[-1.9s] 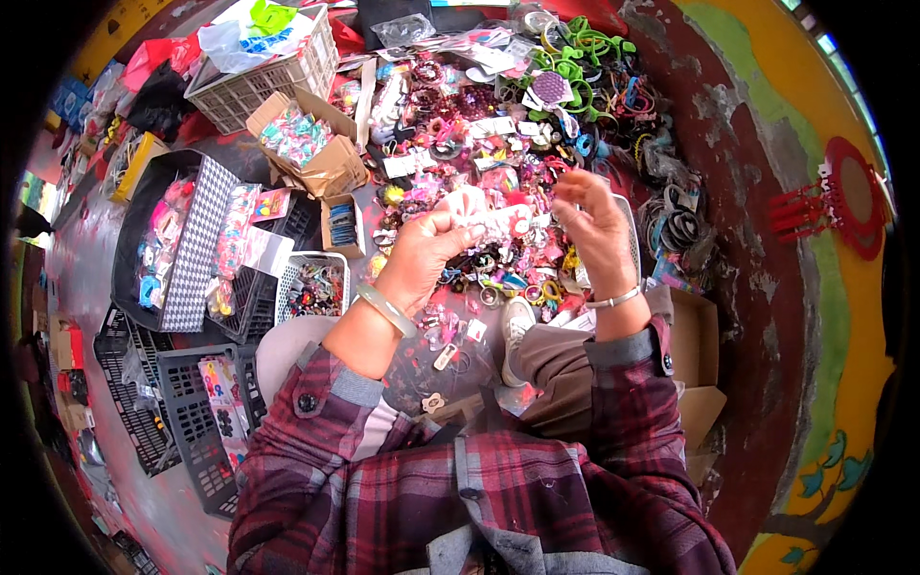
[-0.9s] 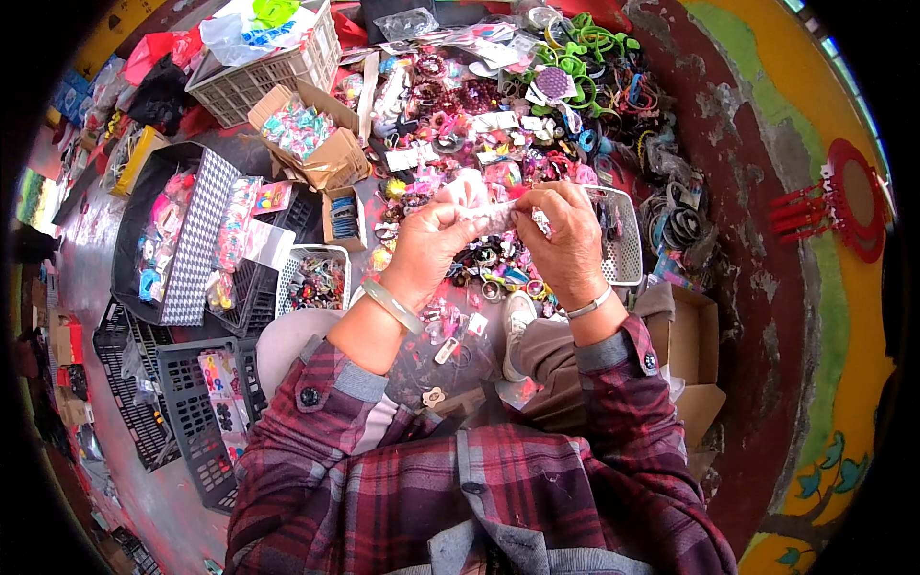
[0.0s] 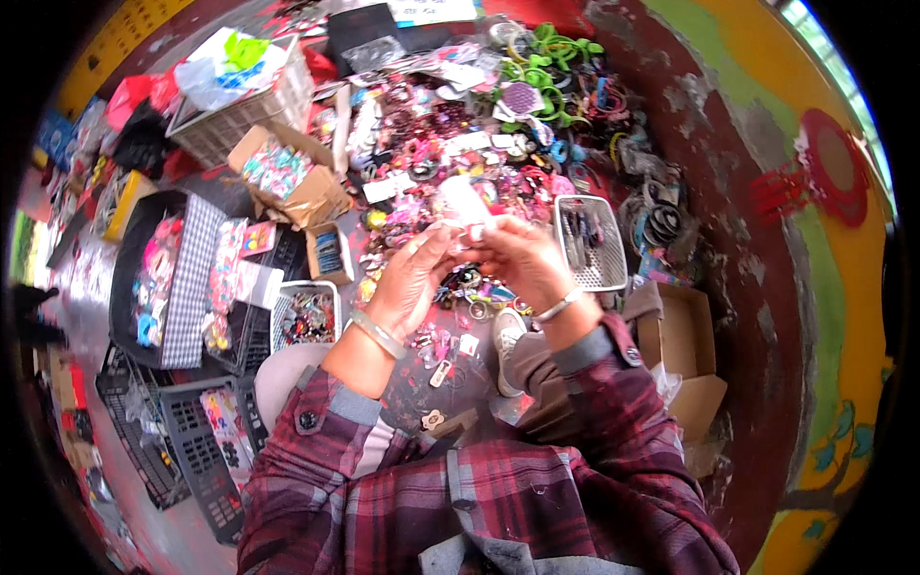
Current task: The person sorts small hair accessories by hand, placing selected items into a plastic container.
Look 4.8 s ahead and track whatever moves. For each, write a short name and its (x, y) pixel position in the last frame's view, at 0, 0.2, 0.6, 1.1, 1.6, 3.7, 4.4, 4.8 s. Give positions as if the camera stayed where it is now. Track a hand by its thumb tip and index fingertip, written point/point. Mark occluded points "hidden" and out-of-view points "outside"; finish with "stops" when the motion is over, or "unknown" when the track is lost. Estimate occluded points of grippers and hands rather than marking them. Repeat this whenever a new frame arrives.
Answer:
pink and white carded hair accessory: (463, 208) (436, 227) (449, 245) (452, 252) (493, 241) (443, 234) (442, 234) (416, 222)
white wiping cloth: (666, 382) (666, 382) (666, 382) (648, 381) (671, 289) (442, 219) (417, 249) (422, 235)
left hand: (438, 227)/(460, 231) (432, 236)/(452, 237) (432, 225)/(447, 228) (448, 253)/(455, 246) (498, 270)/(509, 263) (463, 270)/(475, 247) (404, 224)/(431, 226) (412, 220)/(442, 212)
right hand: (488, 229)/(480, 229) (445, 258)/(435, 263) (710, 315)/(704, 310) (655, 393)/(658, 396) (682, 307)/(676, 284) (469, 253)/(452, 235) (456, 304)/(430, 288) (449, 266)/(437, 259)

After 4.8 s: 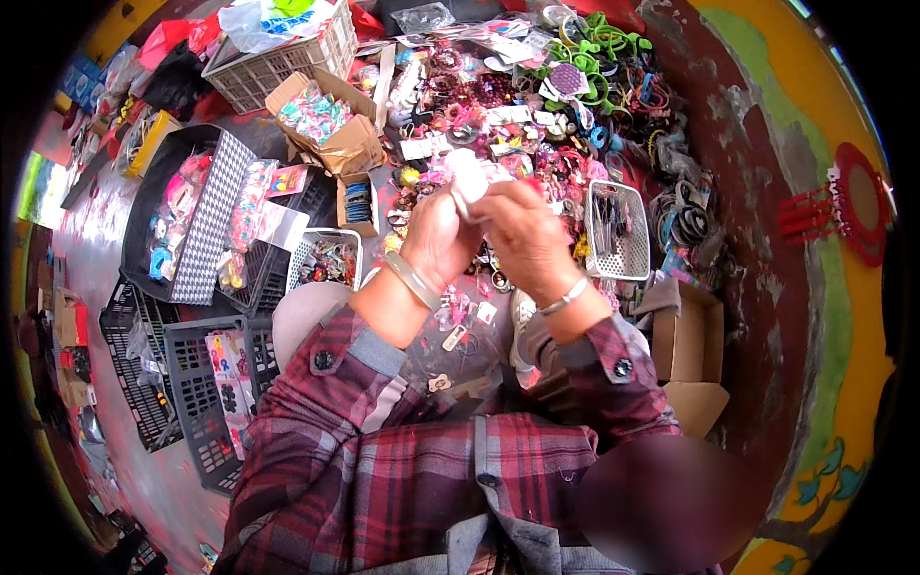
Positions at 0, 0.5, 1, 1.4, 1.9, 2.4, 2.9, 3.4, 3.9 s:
pink and white carded hair accessory: (464, 172) (463, 172) (479, 207) (490, 224) (488, 192) (486, 206) (491, 198) (501, 209) (490, 199)
white wiping cloth: (469, 185) (534, 229) (523, 202) (549, 198) (505, 199) (558, 211) (523, 201) (530, 206) (512, 216)
left hand: (462, 170)/(491, 168) (455, 165)/(485, 173) (472, 179)/(498, 200) (489, 206)/(488, 234) (483, 198)/(498, 217) (488, 188)/(503, 212) (512, 228)/(517, 220) (520, 245)/(525, 237) (511, 249)/(518, 241)
right hand: (494, 218)/(484, 209) (550, 213)/(541, 196) (535, 205)/(531, 182) (559, 192)/(550, 171) (508, 237)/(492, 202) (586, 182)/(571, 170) (543, 194)/(537, 163) (529, 199)/(531, 179) (520, 220)/(520, 187)

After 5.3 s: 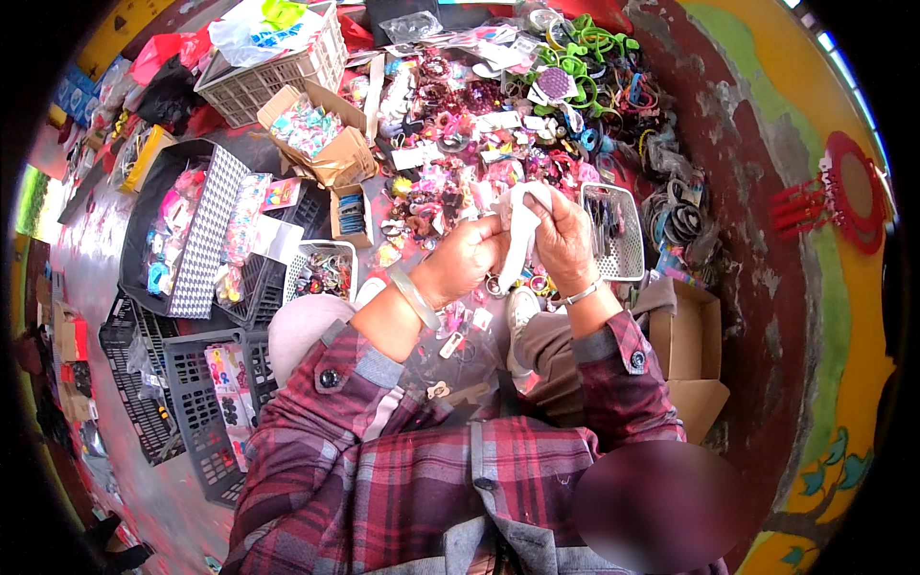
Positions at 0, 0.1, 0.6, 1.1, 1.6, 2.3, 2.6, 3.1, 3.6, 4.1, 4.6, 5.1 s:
pink and white carded hair accessory: (489, 200) (490, 199) (505, 214) (484, 197) (481, 198) (505, 212) (487, 204) (490, 205) (499, 212) (491, 207) (505, 212) (499, 206)
white wiping cloth: (520, 226) (521, 225) (586, 187) (515, 216) (512, 222) (552, 196) (509, 213) (509, 213) (538, 206) (513, 209) (572, 209) (548, 223)
right hand: (524, 201)/(519, 189) (522, 204)/(516, 193) (600, 177)/(583, 162) (515, 209)/(517, 188) (515, 212)/(518, 189) (559, 199)/(558, 174) (519, 223)/(515, 207) (525, 218)/(522, 203) (541, 211)/(542, 195) (534, 213)/(532, 197) (571, 193)/(569, 182) (563, 190)/(555, 177)

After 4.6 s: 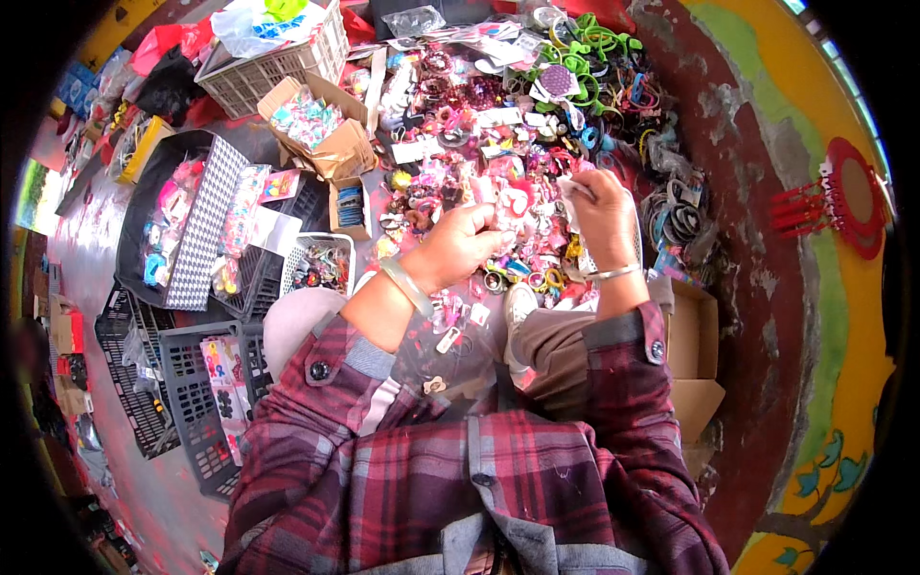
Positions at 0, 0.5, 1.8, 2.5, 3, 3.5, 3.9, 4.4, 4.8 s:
pink and white carded hair accessory: (505, 206) (499, 199) (476, 186) (469, 174) (469, 170) (468, 176) (470, 186) (505, 215) (497, 220)
white wiping cloth: (572, 204) (549, 217) (487, 204) (473, 192) (474, 178) (484, 179) (564, 176) (532, 172) (684, 280)
left hand: (507, 237)/(516, 231) (506, 226)/(519, 221) (473, 179)/(501, 192) (450, 168)/(482, 169) (444, 169)/(474, 170) (442, 162)/(475, 160) (441, 159)/(475, 157) (488, 195)/(517, 194) (485, 190)/(509, 188)
right hand: (571, 188)/(569, 177) (564, 184)/(556, 172) (495, 214)/(486, 201) (493, 218)/(472, 207) (491, 217)/(467, 197) (501, 208)/(483, 190) (565, 186)/(560, 162) (548, 198)/(536, 182) (705, 279)/(706, 273)

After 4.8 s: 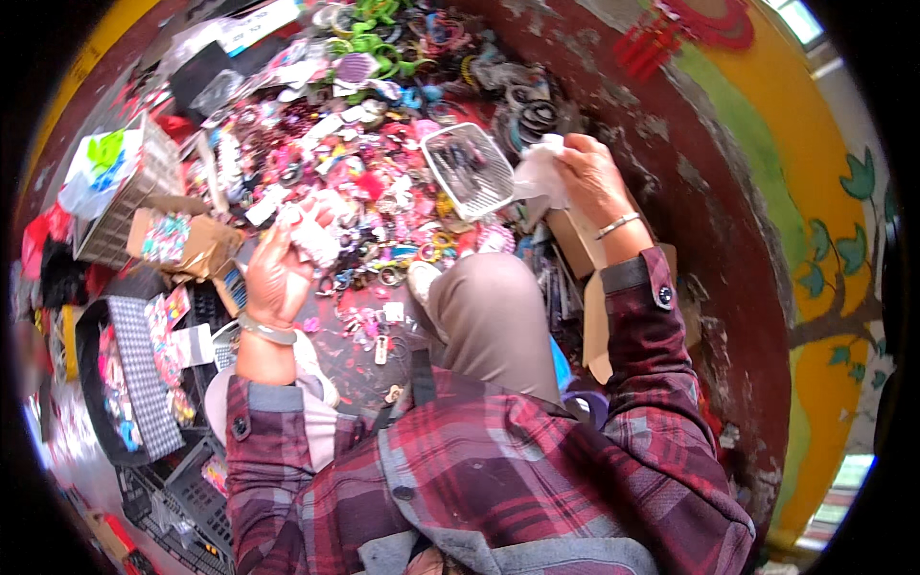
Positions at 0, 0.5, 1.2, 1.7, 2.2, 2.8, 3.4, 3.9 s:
pink and white carded hair accessory: (312, 236) (342, 247) (362, 263) (288, 248) (302, 222) (286, 248) (282, 267) (284, 267)
white wiping cloth: (539, 175) (628, 228) (610, 265) (568, 338) hidden hidden hidden hidden
left hand: (283, 219)/(310, 202) (318, 227)/(339, 217) (322, 237)/(359, 219) (258, 270)/(276, 246) (269, 233)/(261, 207) (228, 360)/(233, 358) (218, 344)/(222, 345) (227, 346)/(226, 342)
right hand: (560, 162)/(559, 155) (653, 234)/(646, 238) (591, 195)/(583, 195) (300, 268)/(283, 227) (299, 237)/(290, 213) (286, 266)/(275, 244) (281, 283)/(274, 262) (287, 285)/(274, 265)

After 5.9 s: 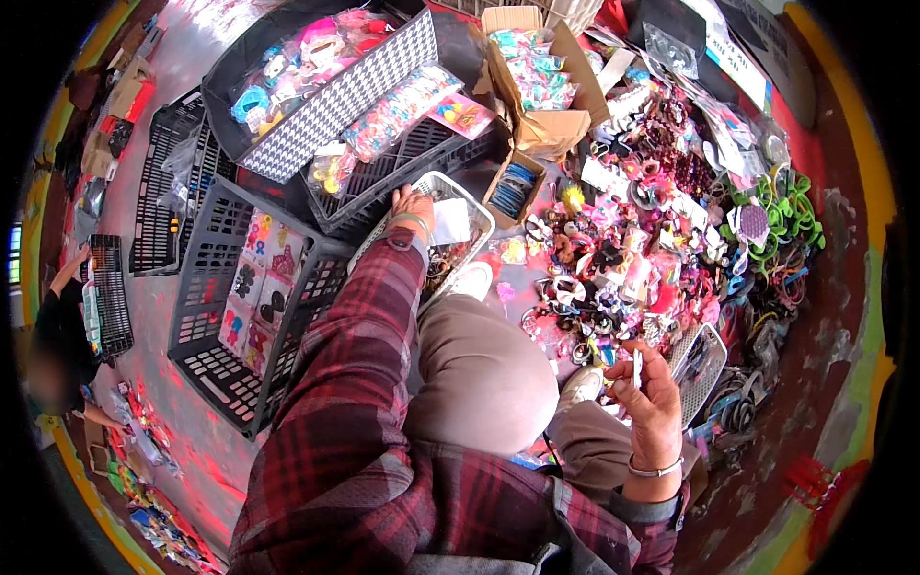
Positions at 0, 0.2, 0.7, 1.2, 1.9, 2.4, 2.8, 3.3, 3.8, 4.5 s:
pink and white carded hair accessory: (637, 368) (639, 370) (644, 376) (613, 373) (612, 373) (607, 371) (606, 371) (604, 372) (600, 370) (606, 385)
bundle of clear plastic bags: (448, 221) (442, 225) (414, 221) (413, 219) (403, 255) (398, 234) (431, 185) (425, 159) (375, 143) (399, 159)
left hand: (425, 206)/(425, 201) (421, 223)/(419, 217) (402, 211)/(402, 202) (391, 206)/(401, 187) (392, 244)/(398, 241) (381, 230)/(385, 224) (412, 178)/(418, 170) (407, 167)/(408, 163) (346, 157)/(341, 160) (448, 204)/(437, 201)
right hand: (619, 386)/(628, 346) (623, 388)/(631, 347) (622, 377)/(625, 362) (594, 367)/(587, 365) (590, 370)/(583, 368) (588, 371)/(581, 367) (587, 370)/(580, 366) (586, 370)/(579, 366) (581, 369)/(574, 367) (590, 382)/(581, 377)

